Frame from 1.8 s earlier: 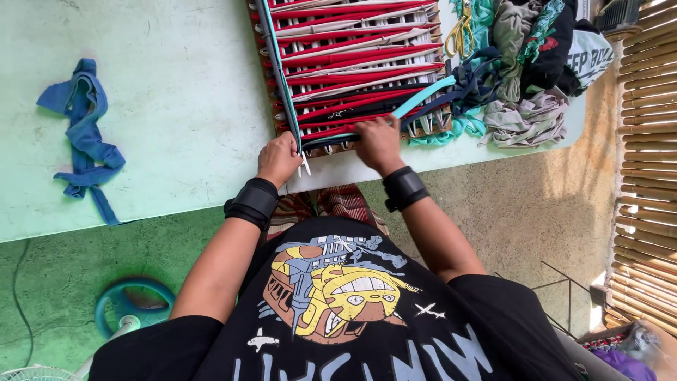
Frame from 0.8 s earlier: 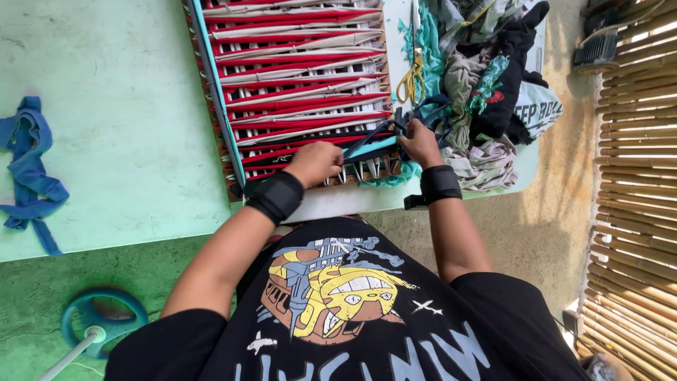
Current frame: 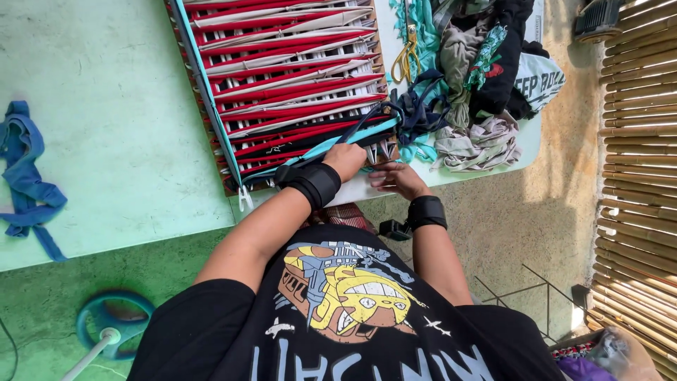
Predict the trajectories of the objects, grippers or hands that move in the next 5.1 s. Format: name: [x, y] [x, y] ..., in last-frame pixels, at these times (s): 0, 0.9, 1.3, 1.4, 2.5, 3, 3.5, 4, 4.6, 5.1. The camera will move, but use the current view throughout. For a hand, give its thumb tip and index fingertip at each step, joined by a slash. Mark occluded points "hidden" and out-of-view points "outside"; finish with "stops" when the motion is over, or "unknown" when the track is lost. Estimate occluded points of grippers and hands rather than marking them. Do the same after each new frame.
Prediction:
teal fabric strip: [368, 132] [376, 127] [348, 145] [343, 146] [272, 53] [252, 25] [264, 31] outside outside outside
navy fabric strip: [376, 112] [393, 124] [375, 135] [370, 138] [301, 35] outside [252, 11] outside outside outside
left hand: [355, 161]/[353, 163] [348, 172]/[348, 173] [312, 141]/[313, 141] [291, 134]/[291, 133] [146, 18]/[153, 30] outside outside outside outside outside
right hand: [388, 180]/[374, 169] [425, 124]/[427, 118] [398, 131]/[390, 107] [395, 121]/[388, 116] [402, 50]/[410, 47] [505, 15]/[512, 2] [435, 45]/[442, 22] outside outside outside

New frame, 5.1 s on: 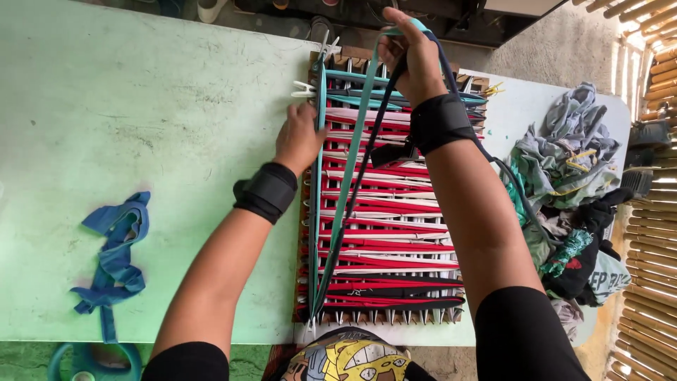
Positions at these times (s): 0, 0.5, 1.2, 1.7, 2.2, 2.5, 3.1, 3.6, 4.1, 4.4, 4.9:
teal fabric strip: [368, 85] [351, 28] [334, 18] [344, 20] [339, 24] [339, 27] [344, 42] [351, 59] [354, 69] [391, 113] [390, 113]
navy fabric strip: [397, 74] [376, 70] [370, 7] [365, 12] [364, 13] [364, 17] [375, 36] [388, 73] [382, 87] [370, 82] [370, 92]
left hand: [326, 129]/[312, 112] [335, 32]/[339, 46] [337, 15]/[331, 20] [342, 14]/[333, 16] [338, 61]/[324, 54] [335, 61]/[323, 57] [323, 50]/[324, 56] [327, 60]/[328, 66] [326, 66]/[329, 69] [338, 69]/[338, 66] [349, 94]/[345, 96]
right hand: [402, 18]/[389, 11] [361, 43]/[368, 62] [339, 24]/[344, 15] [333, 35]/[336, 37] [334, 40]/[340, 36] [334, 41]/[342, 36] [339, 58]/[352, 52] [347, 74]/[355, 74] [337, 99]/[345, 95] [368, 60]/[367, 57] [334, 47]/[319, 42]

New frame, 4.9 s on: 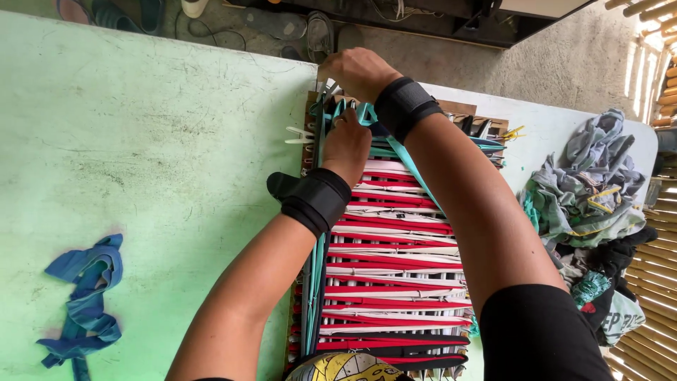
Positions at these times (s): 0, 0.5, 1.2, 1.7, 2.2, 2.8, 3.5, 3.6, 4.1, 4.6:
teal fabric strip: [402, 157] [409, 158] [368, 113] [368, 186] [321, 181] [301, 186] [369, 275] [369, 287] [375, 249] [373, 302]
navy fabric strip: [379, 131] [388, 140] [376, 145] [372, 195] [392, 278] [418, 284] [416, 321] [402, 321] [337, 304] [347, 302]
white clothespin: [328, 90] [341, 93] [341, 99] [341, 99] [341, 99] hidden hidden hidden hidden hidden
left hand: [355, 134]/[350, 135] [349, 142]/[344, 142] [351, 178]/[359, 157] [368, 238]/[366, 228] [345, 240]/[331, 227] [284, 220]/[281, 215] [304, 277]/[311, 268] [312, 291]/[324, 283] [352, 351]/[351, 349] [364, 377]/[353, 341]
right hand: [337, 80]/[320, 74] [345, 74]/[339, 73] [382, 132]/[386, 104] [387, 255]/[393, 240] [458, 292]/[458, 287] [570, 323]/[573, 304] [566, 315]/[568, 310] [521, 306]/[525, 304] [372, 303]/[369, 286] [391, 367]/[384, 358]

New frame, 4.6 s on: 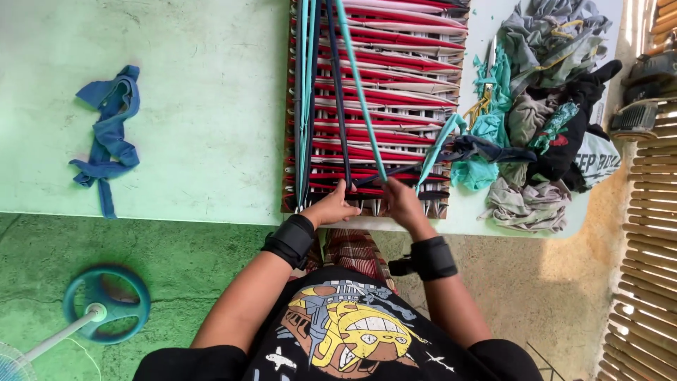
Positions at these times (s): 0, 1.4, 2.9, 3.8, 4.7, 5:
teal fabric strip: [366, 116] [414, 78] [353, 143] [343, 152] stops
navy fabric strip: [345, 143] [339, 122] [347, 153] [339, 162] stops
left hand: [359, 211]/[351, 187] [352, 148]/[360, 150] [351, 192]/[351, 200] [347, 187]/[347, 191] [352, 213]/[349, 210] [328, 127]/[331, 131]
right hand: [383, 187]/[377, 184] [435, 121]/[439, 130] [356, 193]/[356, 197] [350, 177]/[349, 179] [350, 186]/[351, 188] [344, 193]/[349, 194]

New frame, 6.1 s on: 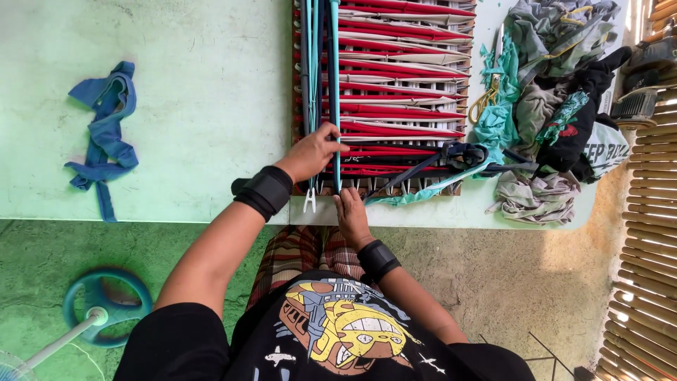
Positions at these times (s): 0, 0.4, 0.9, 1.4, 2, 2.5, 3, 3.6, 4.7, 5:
teal fabric strip: [337, 159] [336, 173] [333, 139] [332, 141] [335, 142] [407, 198] [389, 198] [390, 198] [393, 187] [431, 163]
navy fabric strip: [402, 176] [403, 176] [406, 173] [406, 173] [412, 171] [413, 169] [405, 170] [405, 171] [385, 190] [454, 151]
white clothespin: [310, 200] [310, 200] [310, 200] [310, 200] [310, 200] [310, 200] [311, 203] [330, 203] [319, 202] [319, 202]
left hand: [333, 156]/[347, 149] [333, 165]/[338, 165] [328, 186]/[327, 187] [329, 185]/[330, 183] [328, 188]/[334, 180] [324, 188]/[329, 186] [323, 183]/[330, 180] [323, 181]/[330, 180] [349, 177]/[352, 172] [355, 196]/[361, 187]
right hand: [335, 196]/[340, 198] [333, 199]/[339, 201] [326, 203]/[335, 204] [335, 201]/[340, 199] [343, 182]/[345, 177] [344, 186]/[351, 176] [298, 214]/[324, 219] [326, 211]/[341, 218] [411, 200]/[410, 183] [504, 133]/[496, 132]

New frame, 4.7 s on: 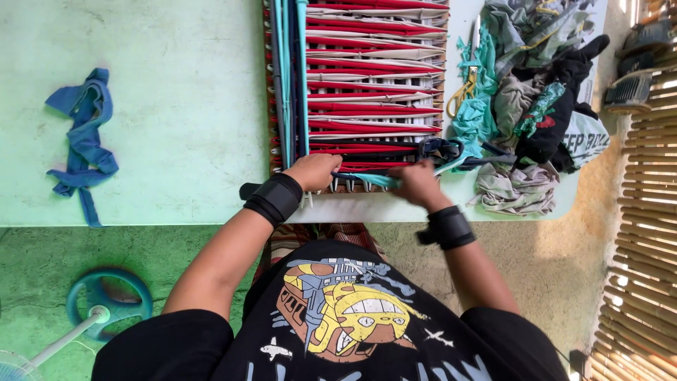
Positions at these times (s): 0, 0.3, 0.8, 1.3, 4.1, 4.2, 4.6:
teal fabric strip: [372, 180] [407, 154] [372, 152] [381, 150] [400, 18] [395, 7] [416, 29]
navy fabric strip: [365, 184] [429, 140] [395, 160] [417, 119] outside [347, 7] [343, 28]
left hand: [327, 174]/[330, 169] [333, 192]/[339, 182] [292, 74]/[305, 53] [366, 136]/[350, 116] outside outside outside
right hand: [392, 192]/[390, 175] [478, 118]/[470, 118] [409, 155]/[401, 118] [462, 88]/[455, 87] outside [413, 34]/[413, 22] [499, 93]/[511, 70]

